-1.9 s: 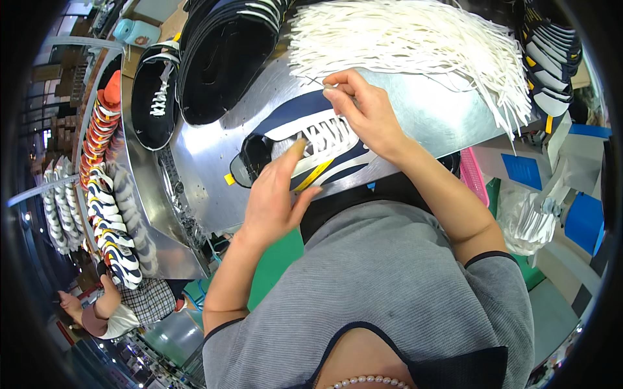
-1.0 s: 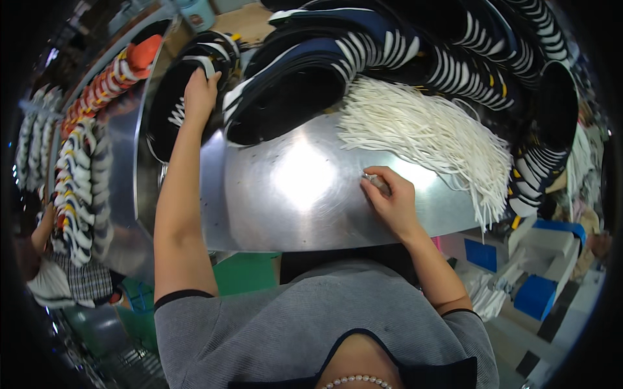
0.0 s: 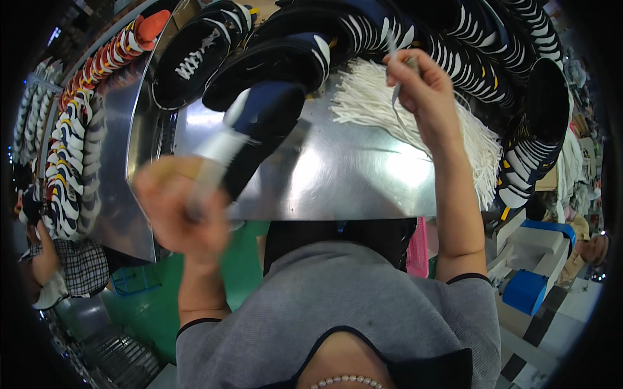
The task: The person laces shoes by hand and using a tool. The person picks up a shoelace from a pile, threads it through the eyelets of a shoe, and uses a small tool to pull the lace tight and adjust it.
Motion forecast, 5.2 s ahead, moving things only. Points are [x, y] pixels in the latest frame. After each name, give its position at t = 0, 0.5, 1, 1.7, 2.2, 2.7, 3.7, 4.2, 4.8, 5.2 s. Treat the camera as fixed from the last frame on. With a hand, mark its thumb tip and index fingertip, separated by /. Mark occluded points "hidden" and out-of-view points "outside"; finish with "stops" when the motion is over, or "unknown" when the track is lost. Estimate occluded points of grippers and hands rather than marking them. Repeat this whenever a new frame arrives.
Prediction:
navy and white shoe upper: [251, 131] [309, 145] [290, 163] [298, 162] [294, 166] [279, 170] [289, 139] [279, 114] [304, 163] [308, 163]
white shoelace: [397, 105] [338, 215] [327, 180] [320, 184] [318, 192] [310, 194] [313, 183] [313, 152] [329, 163] [321, 139]
small lacing awl: [409, 64] [371, 118] [340, 161] [339, 170] [343, 179] [332, 167] [368, 125] [333, 220] [346, 145] [353, 142]
left hand: [213, 177]/[201, 169] [288, 144]/[285, 124] [302, 146]/[313, 160] [313, 159]/[326, 169] [313, 169]/[318, 166] [295, 170]/[302, 171] [287, 166]/[287, 150] [281, 130]/[275, 107] [306, 178]/[302, 161] [325, 168]/[309, 170]
right hand: [393, 66]/[386, 61] [441, 192]/[428, 194] [326, 160]/[321, 166] [324, 172]/[322, 177] [335, 179]/[337, 175] [337, 167]/[338, 158] [347, 123]/[350, 115] [320, 225]/[326, 222] [328, 151]/[327, 144] [343, 146]/[347, 136]

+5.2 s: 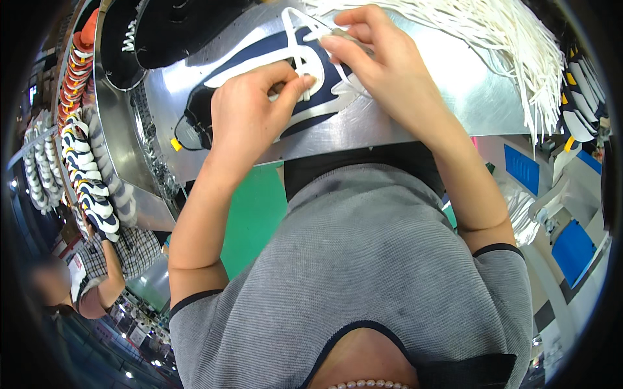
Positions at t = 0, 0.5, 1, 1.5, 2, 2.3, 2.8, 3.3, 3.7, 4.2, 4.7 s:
navy and white shoe upper: [277, 86] [286, 85] [280, 97] [275, 106] [272, 110] [262, 85] [243, 83] [234, 78] [243, 87] [264, 73] [311, 76]
white shoelace: [294, 44] [311, 40] [294, 44] [306, 46] [364, 165] [323, 143] [327, 156] [302, 142] [319, 133] [327, 132] [196, 97]
small lacing awl: [346, 37] [347, 94] [325, 96] [340, 98] [373, 71] [394, 56] [431, 48] [374, 33] [373, 49] [381, 48] [419, 53]
left hand: [313, 82]/[294, 89] [311, 93]/[300, 90] [306, 117]/[293, 90] [314, 125]/[314, 97] [298, 138]/[303, 134] [300, 126]/[300, 109] [275, 109]/[271, 103] [273, 113]/[275, 100] [288, 96]/[285, 98] [244, 75]/[246, 72] [106, 140]/[104, 141]
right hand: [327, 46]/[335, 29] [342, 99]/[349, 94] [322, 100]/[332, 80] [337, 104]/[343, 89] [458, 57]/[453, 38] [370, 73]/[370, 49] [398, 64]/[393, 60] [335, 54]/[340, 29] [332, 59]/[352, 46] [349, 48]/[359, 56] [392, 53]/[398, 62]

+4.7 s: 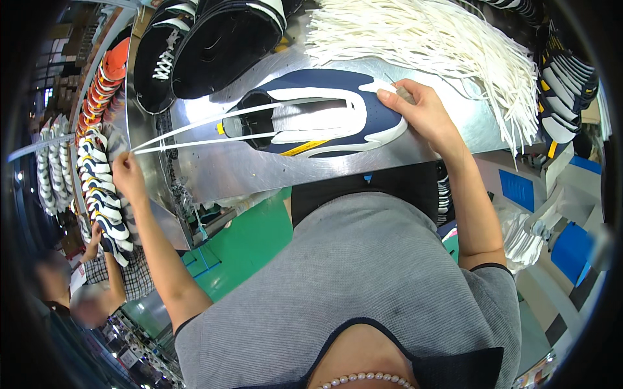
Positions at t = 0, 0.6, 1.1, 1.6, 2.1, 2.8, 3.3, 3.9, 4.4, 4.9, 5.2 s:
navy and white shoe upper: [316, 114] [318, 102] [305, 117] [303, 115] [299, 118] [313, 124] [304, 121] [306, 120] [307, 119] [306, 117] [302, 121]
white shoelace: [219, 128] [347, 127] [348, 139] [342, 136] [346, 153] [341, 127] [339, 120] [326, 121] [334, 113] [334, 111] [321, 119]
small lacing awl: [402, 92] [366, 97] [352, 100] [354, 110] hidden hidden [357, 73] [341, 142] [348, 148] [345, 146] [347, 137]
left hand: [135, 151]/[132, 152] [329, 106]/[326, 95] [327, 107]/[324, 120] [323, 107]/[319, 97] [325, 120]/[328, 126] [262, 150]/[274, 135] [313, 144]/[308, 138] [315, 142]/[301, 123] [323, 141]/[307, 130] [321, 141]/[306, 132] [330, 153]/[323, 144]
right hand: [379, 94]/[387, 101] [341, 107]/[342, 104] [337, 108]/[346, 83] [350, 111]/[355, 106] [332, 110]/[339, 95] [340, 83]/[349, 72] [355, 81]/[356, 59] [336, 148]/[318, 141] [347, 149]/[353, 144] [347, 150]/[354, 152] [334, 140]/[341, 138]

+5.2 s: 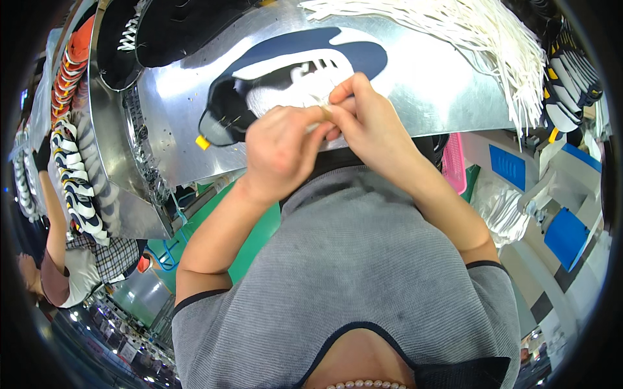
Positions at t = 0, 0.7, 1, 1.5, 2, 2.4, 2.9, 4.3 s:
navy and white shoe upper: [292, 86] [297, 98] [296, 107] [299, 100] [295, 95] [301, 98] [300, 85] [295, 40]
white shoelace: [316, 83] [344, 113] [331, 112] [334, 114] [308, 109] [321, 106] [310, 110] [351, 62]
small lacing awl: [346, 104] [348, 65] [338, 62] [354, 96] [352, 91] [350, 87] hidden [396, 74]
left hand: [326, 124]/[320, 113] [321, 137]/[310, 129] [322, 120]/[266, 65] [307, 99]/[282, 79] [291, 101]/[281, 75] [296, 99]/[274, 64] [297, 95]/[291, 67] [337, 96]/[330, 86]
right hand: [331, 108]/[338, 105] [326, 88]/[320, 73] [310, 75]/[308, 67] [343, 91]/[350, 86] [313, 98]/[321, 82] [345, 89]/[352, 80] [323, 95]/[327, 83] [360, 75]/[365, 70]

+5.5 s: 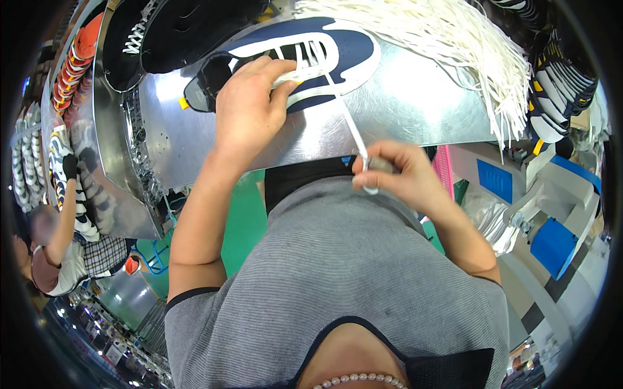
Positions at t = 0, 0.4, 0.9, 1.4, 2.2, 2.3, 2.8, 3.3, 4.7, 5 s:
navy and white shoe upper: [287, 64] [292, 69] [287, 76] [296, 73] [283, 89] [284, 89] [293, 95] [289, 97] [289, 102] [291, 106]
white shoelace: [336, 97] [331, 104] [322, 69] [332, 74] [316, 104] [321, 105] [316, 101] [314, 98] [315, 108] [316, 112]
small lacing awl: [379, 165] [376, 170] [357, 61] [369, 101] [412, 115] [396, 96] [376, 79] [356, 64] [353, 69] [365, 73]
left hand: [293, 85]/[292, 71] [302, 90]/[303, 75] [317, 101]/[307, 82] [321, 95]/[306, 82] [301, 116]/[298, 110] [301, 120]/[303, 116] [302, 128]/[300, 123] [304, 110]/[285, 70] [291, 100]/[277, 71] [298, 110]/[285, 68]
right hand: [355, 177]/[360, 171] [343, 189]/[350, 178] [324, 65]/[340, 63] [352, 94]/[363, 83] [383, 129]/[388, 113] [368, 104]/[365, 85] [342, 32]/[332, 12] [324, 78]/[318, 73] [339, 78]/[338, 65] [333, 82]/[330, 68]

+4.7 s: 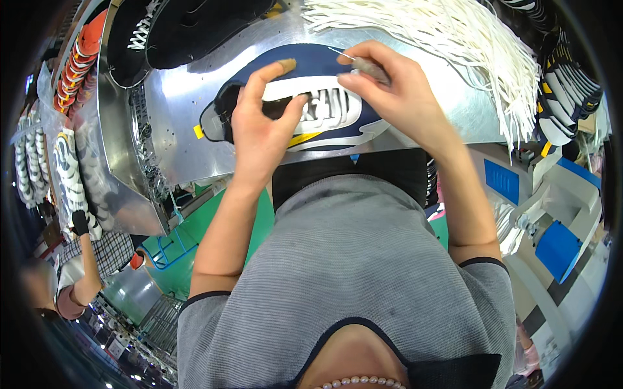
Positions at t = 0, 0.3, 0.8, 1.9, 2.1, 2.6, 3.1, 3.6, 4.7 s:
navy and white shoe upper: [300, 99] [302, 103] [310, 84] [301, 83] [299, 86] [306, 98] [314, 98] [313, 101] [107, 96]
white shoelace: [326, 105] [327, 109] [312, 92] [324, 82] [326, 78] [336, 97] [341, 101] [335, 99] [109, 107]
small lacing awl: [366, 66] [378, 71] [317, 235] [347, 104] [354, 124] [345, 127] [376, 63] [358, 74] [377, 72]
left hand: [302, 97]/[288, 67] [309, 107]/[296, 64] [298, 64]/[299, 51] [311, 111]/[295, 99] [312, 112]/[298, 99] [309, 128]/[300, 108] [308, 125]/[301, 110] [307, 95]/[287, 97] [142, 39]/[133, 42]
right hand: [352, 75]/[350, 62] [345, 80]/[342, 65] [311, 182]/[306, 176] [327, 101]/[335, 93] [339, 126]/[351, 120] [349, 124]/[355, 119] [362, 56]/[364, 52] [355, 81]/[359, 74] [352, 76]/[358, 74]

